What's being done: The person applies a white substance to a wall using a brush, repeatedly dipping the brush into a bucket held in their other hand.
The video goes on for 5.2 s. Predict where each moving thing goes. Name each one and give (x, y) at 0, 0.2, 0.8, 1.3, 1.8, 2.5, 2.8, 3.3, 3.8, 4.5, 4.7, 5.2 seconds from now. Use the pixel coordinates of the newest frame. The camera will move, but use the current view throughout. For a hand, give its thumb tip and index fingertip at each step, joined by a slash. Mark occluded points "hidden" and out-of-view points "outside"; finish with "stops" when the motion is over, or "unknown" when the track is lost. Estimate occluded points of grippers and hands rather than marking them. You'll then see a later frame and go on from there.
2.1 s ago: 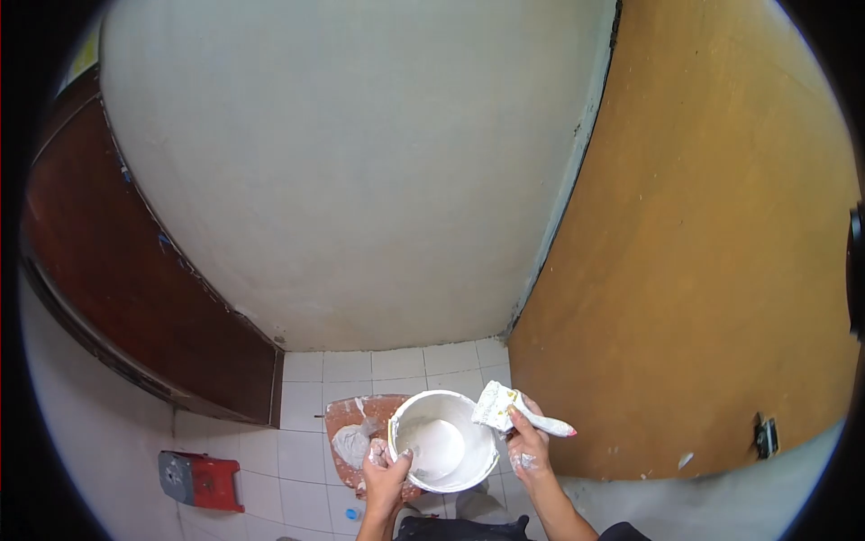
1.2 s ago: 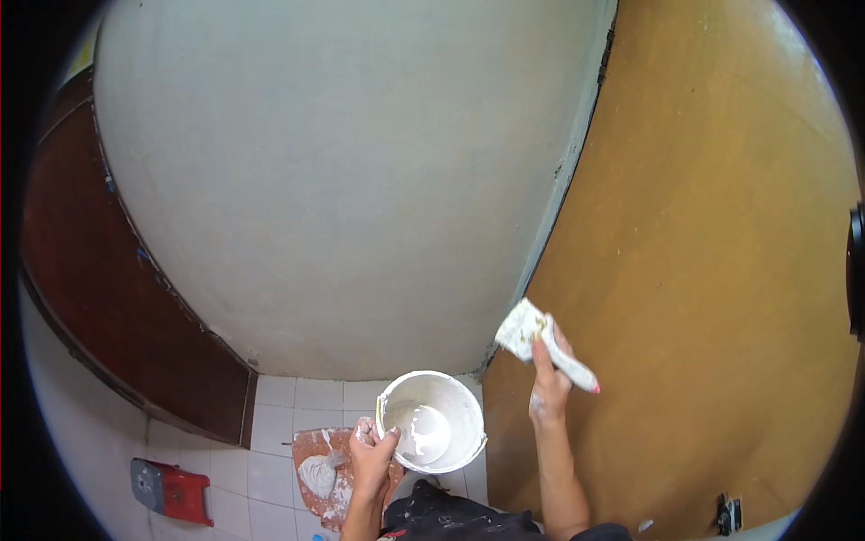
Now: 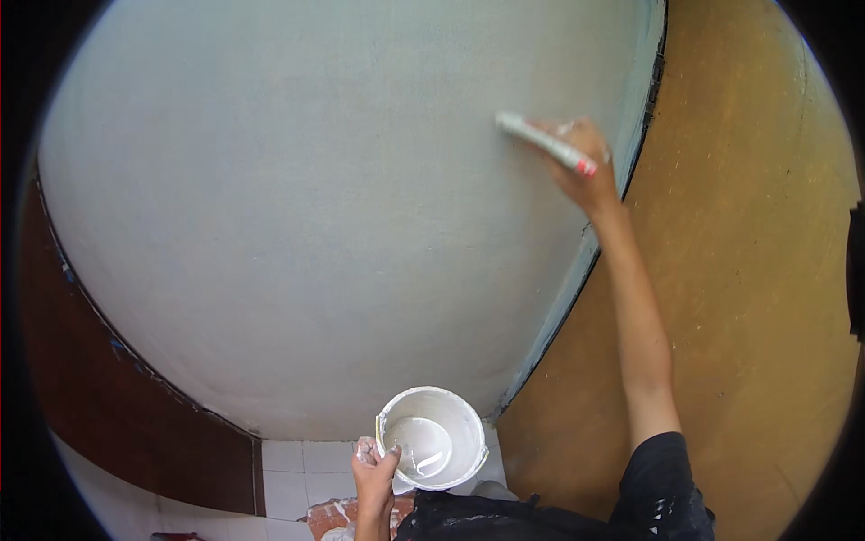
white paint bucket: (431, 438) (431, 440) (424, 438) (423, 438) (422, 440) (423, 441) (424, 438) (423, 434) (423, 434) (419, 448) (416, 452) (413, 460)
white paintbrush with red tip: (543, 142) (534, 145) (539, 143) (536, 221) (538, 237) (535, 216) outside (565, 60) (536, 172) (508, 274) (502, 306) (483, 346)
left hand: (397, 450)/(385, 443) (396, 453)/(385, 446) (390, 449)/(380, 442) (390, 449)/(381, 437) (389, 451)/(379, 445) (388, 448)/(379, 446) (389, 447)/(380, 444) (387, 447)/(378, 446) (387, 450)/(379, 446) (384, 460)/(375, 452) (383, 463)/(374, 455) (383, 472)/(373, 467)
right hand: (544, 146)/(525, 127) (543, 151)/(518, 123) (545, 144)/(521, 117) (542, 219)/(520, 198) (543, 237)/(518, 222) (545, 219)/(516, 202) (574, 4)/outside (564, 74)/(534, 48) (544, 171)/(515, 145) (519, 275)/(497, 253) (515, 303)/(491, 287) (488, 344)/(471, 327)

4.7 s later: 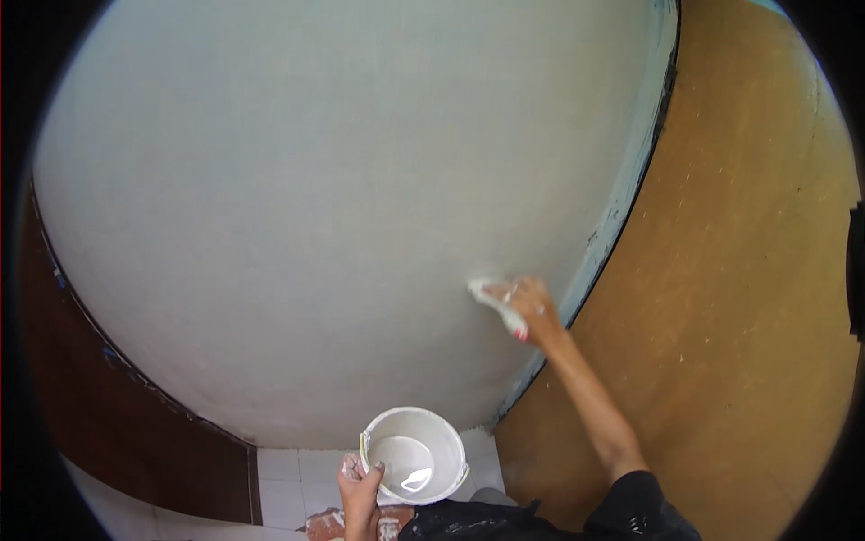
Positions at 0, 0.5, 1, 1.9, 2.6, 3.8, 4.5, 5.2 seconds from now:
white paint bucket: (414, 456) (410, 464) (407, 474) (423, 526) (401, 500) (407, 535) (404, 531) (393, 480)
white paintbrush with red tip: (497, 307) (479, 349) (484, 328) (464, 393) (454, 390) (427, 391) (417, 393) (460, 427)
left hand: (380, 467)/(371, 459) (380, 477)/(370, 471) (381, 489)/(368, 483) (401, 540)/(383, 533) (377, 514)/(365, 508) outside outside (373, 497)/(358, 489)
right hand: (511, 304)/(487, 289) (484, 347)/(467, 329) (488, 324)/(474, 306) (468, 390)/(455, 379) (456, 387)/(446, 374) (430, 386)/(417, 376) (420, 387)/(408, 377) (447, 423)/(449, 409)

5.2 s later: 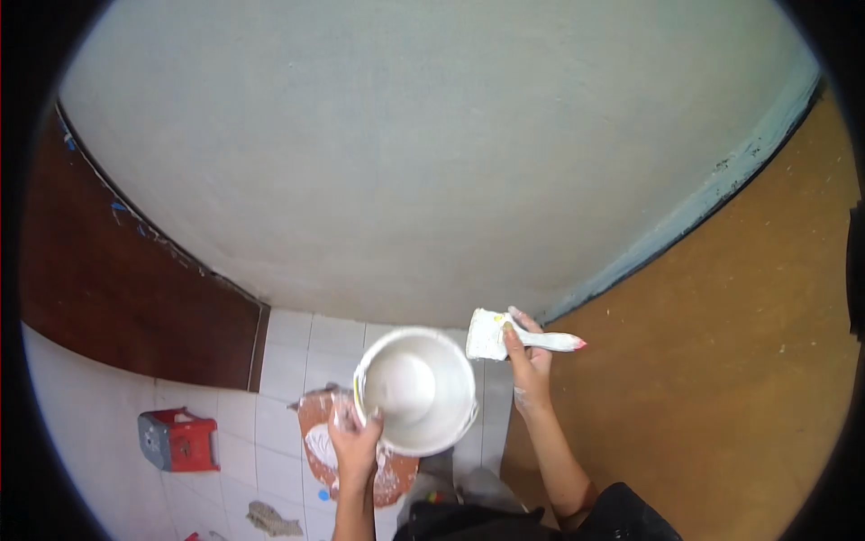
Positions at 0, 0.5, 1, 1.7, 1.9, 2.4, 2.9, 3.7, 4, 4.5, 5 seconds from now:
white paint bucket: (415, 391) (515, 383) (551, 392) (520, 367) (509, 362) (514, 365) (495, 366) (480, 373) (487, 373) (489, 370) (481, 364)
white paintbrush with red tip: (520, 338) (545, 394) (610, 384) (597, 355) (587, 352) (626, 327) (578, 354) (667, 252) (745, 73) (733, 52) (695, 92)
left hand: (382, 410)/(365, 394) (480, 419)/(458, 413) (519, 420)/(503, 411) (483, 385)/(462, 383) (467, 381)/(448, 378) (470, 376)/(452, 375) (462, 387)/(447, 376) (444, 389)/(427, 388) (452, 392)/(437, 390) (456, 389)/(437, 389) (448, 377)/(431, 381)
right hand: (508, 330)/(512, 310) (522, 402)/(538, 377) (599, 383)/(602, 374) (587, 346)/(590, 333) (579, 342)/(583, 329) (620, 313)/(621, 302) (561, 346)/(569, 329) (656, 241)/(665, 222) (740, 74)/(743, 39) (731, 61)/(726, 31) (704, 96)/(689, 51)

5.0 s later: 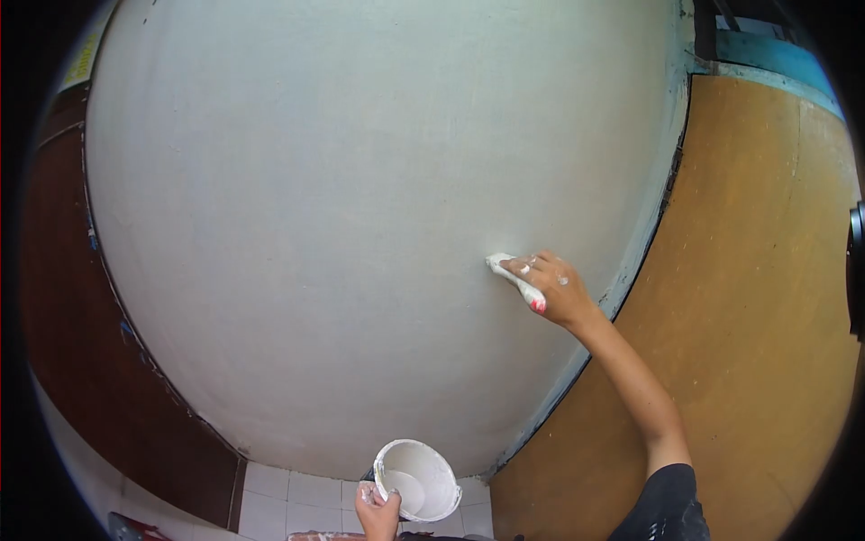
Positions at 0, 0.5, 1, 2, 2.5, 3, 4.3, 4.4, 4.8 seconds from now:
white paint bucket: (416, 480) (416, 477) (415, 464) (409, 468) (399, 480) (389, 488) (386, 498) stops
white paintbrush with red tip: (515, 280) (558, 201) (578, 31) (480, 226) (460, 187) (466, 120) (524, 127) (513, 162) (481, 300)
left hand: (394, 490)/(383, 492) (394, 489)/(383, 491) (396, 482)/(383, 487) (390, 486)/(378, 490) (379, 491)/(368, 494) (371, 499)/(357, 496) (363, 512)/(350, 505) stops
right hand: (527, 276)/(504, 255) (568, 201)/(547, 181) (573, 40)/(560, 20) (487, 220)/(466, 204) (470, 184)/(446, 159) (475, 130)/(452, 93) (516, 133)/(500, 110) (515, 167)/(499, 138) (489, 304)/(465, 288)

